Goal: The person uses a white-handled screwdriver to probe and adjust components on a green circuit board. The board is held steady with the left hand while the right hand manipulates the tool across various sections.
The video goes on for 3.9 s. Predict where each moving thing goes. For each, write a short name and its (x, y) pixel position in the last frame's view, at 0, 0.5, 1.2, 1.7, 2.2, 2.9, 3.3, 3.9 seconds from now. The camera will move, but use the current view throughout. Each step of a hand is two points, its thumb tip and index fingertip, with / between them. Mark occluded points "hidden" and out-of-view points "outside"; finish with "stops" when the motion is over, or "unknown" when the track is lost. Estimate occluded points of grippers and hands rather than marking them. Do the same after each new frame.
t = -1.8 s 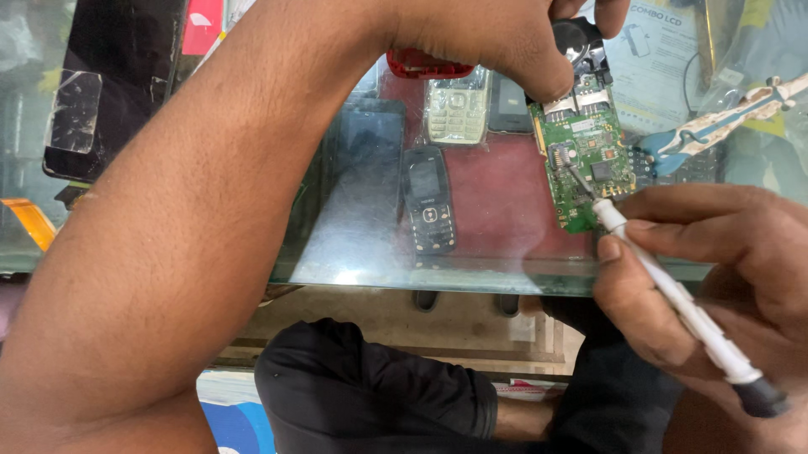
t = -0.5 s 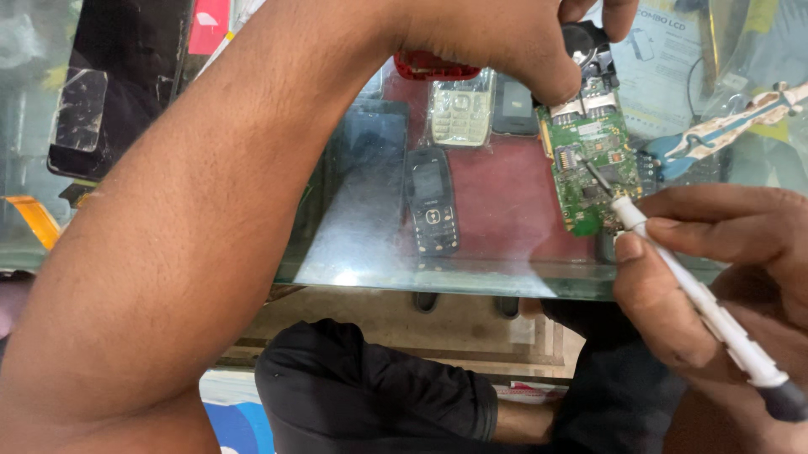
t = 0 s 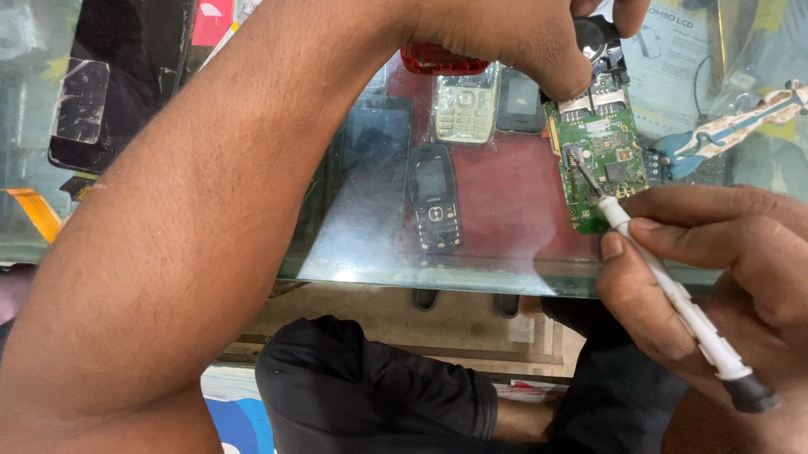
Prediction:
white-handled screwdriver: (667, 280) (678, 278) (680, 280) (690, 277) (690, 272) (691, 279) (689, 279) (686, 285)
right hand: (616, 235)/(660, 237) (623, 238)/(666, 236) (640, 252)/(645, 234) (644, 244)/(653, 229) (630, 251)/(659, 256) (644, 242)/(670, 231) (626, 228)/(660, 221) (640, 243)/(677, 231)

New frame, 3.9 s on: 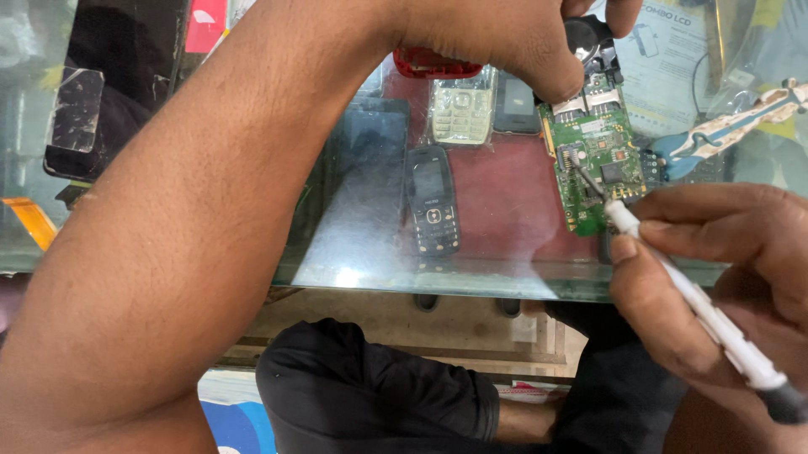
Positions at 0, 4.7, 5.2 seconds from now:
white-handled screwdriver: (682, 284) (761, 244) (731, 238)
left hand: (565, 102)/(602, 26) (550, 99)/(587, 35) (551, 101)/(594, 33)
right hand: (635, 242)/(673, 229) (708, 235)/(695, 226) (679, 232)/(668, 222)

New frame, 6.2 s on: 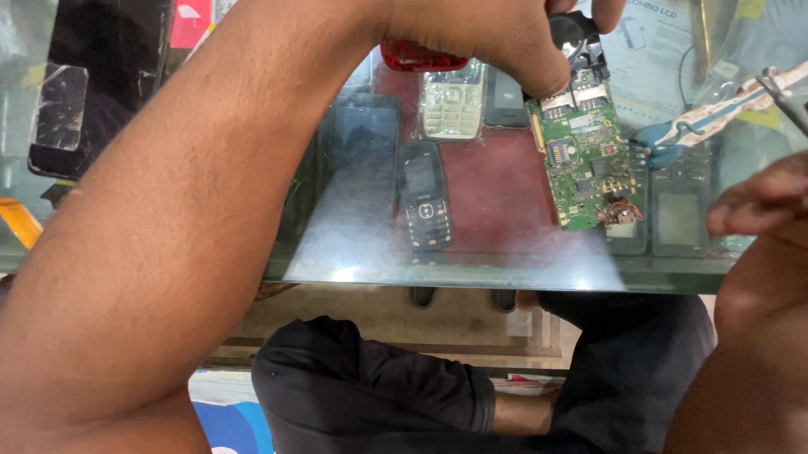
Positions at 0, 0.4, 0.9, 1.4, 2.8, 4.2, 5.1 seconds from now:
white-handled screwdriver: (758, 217) (798, 211) outside outside (763, 63) (761, 71) (767, 63)
right hand: (707, 222)/(700, 207) (705, 207)/(702, 192) (700, 155)/(700, 138) (701, 81)/(705, 61) (684, 74)/(687, 74) (672, 81)/(689, 71) (674, 71)/(694, 67)

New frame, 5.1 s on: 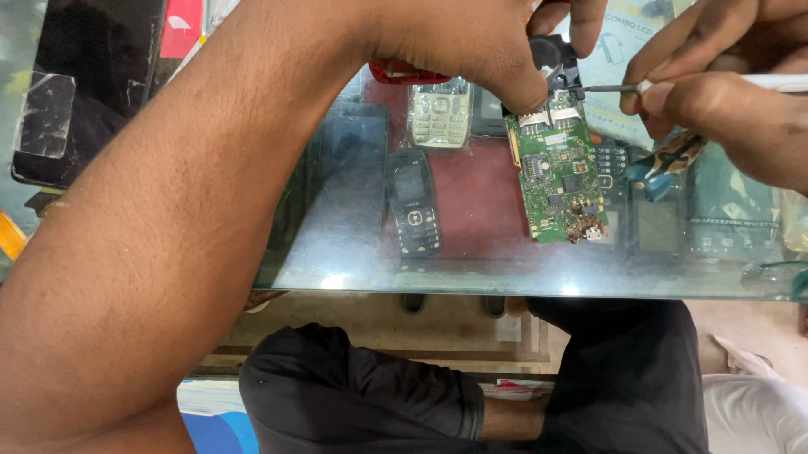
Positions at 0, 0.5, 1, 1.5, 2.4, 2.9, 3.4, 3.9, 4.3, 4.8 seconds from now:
white-handled screwdriver: (732, 83) (724, 93) (721, 92) (714, 99) (718, 88) (739, 75) (769, 47) (681, 131) (680, 125) (682, 118)
left hand: (519, 108)/(558, 50) (522, 108)/(567, 48) (517, 109)/(561, 51) (513, 109)/(556, 55) (516, 107)/(556, 54) (533, 101)/(567, 51) (533, 72)/(571, 41) (541, 72)/(564, 39) (544, 74)/(569, 37) (547, 68)/(575, 40)
right hand: (648, 88)/(666, 85) (644, 96)/(659, 91) (643, 103)/(658, 96) (641, 104)/(657, 90) (634, 95)/(644, 96) (677, 86)/(664, 81) (729, 74)/(701, 76) (598, 120)/(617, 106) (601, 122)/(621, 110) (617, 125)/(631, 117)

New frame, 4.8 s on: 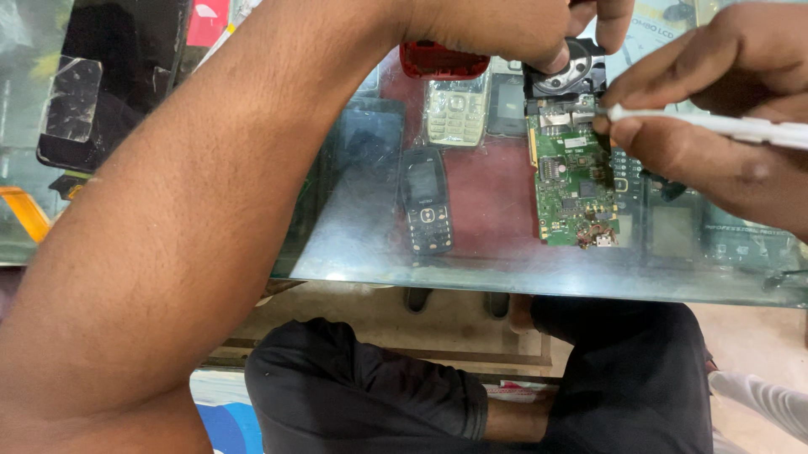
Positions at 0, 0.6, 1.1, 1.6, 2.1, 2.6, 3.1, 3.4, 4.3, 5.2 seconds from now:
white-handled screwdriver: (707, 122) (697, 125) (701, 121) (699, 121) (697, 135) (697, 116) (768, 53) (760, 75) (735, 150) (762, 276)
green phone circuit board: (571, 145) (566, 145) (567, 147) (566, 145) (567, 150) (557, 144) (569, 147) (570, 146) (517, 124) (566, 154)
right hand: (639, 127)/(653, 119) (624, 123)/(640, 113) (619, 118)/(638, 106) (618, 120)/(643, 102) (615, 127)/(641, 114) (583, 104)/(594, 83) (638, 131)/(649, 104) (675, 184)/(679, 156) (664, 123)/(648, 137) (708, 261)/(711, 243)

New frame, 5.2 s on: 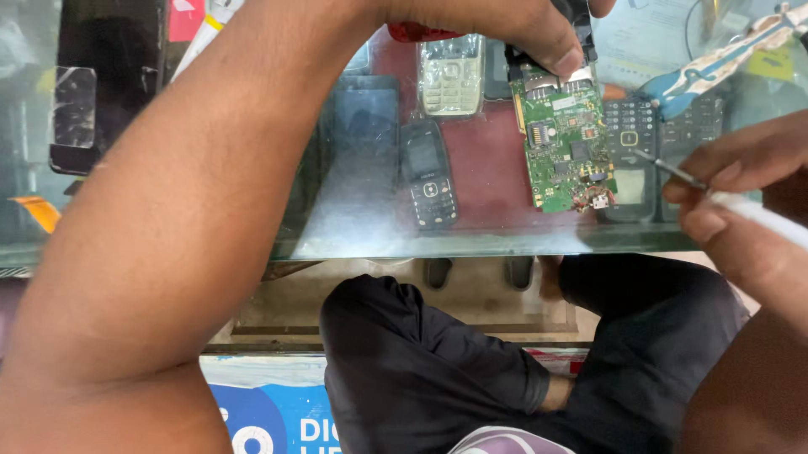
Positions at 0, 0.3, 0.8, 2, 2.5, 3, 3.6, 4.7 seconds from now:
white-handled screwdriver: (776, 224) (771, 255) (773, 247) (762, 283) (750, 318) (714, 318) (721, 309) (723, 317)
green phone circuit board: (562, 107) (569, 107) (562, 108) (570, 123) (573, 116) stops
left hand: (580, 84)/(598, 27) (582, 73)/(594, 34) (567, 73)/(554, 65) (585, 78)/(594, 41) (581, 65)/(561, 41) (581, 71)/(568, 46) (580, 74)/(572, 47) (582, 67)/(593, 32)
right hand: (717, 213)/(720, 193) (704, 241)/(703, 226) (672, 228)/(670, 227) (698, 265)/(698, 263) (693, 274)/(702, 257) (640, 286)/(656, 267) (647, 272)/(657, 262) (642, 285)/(668, 265)

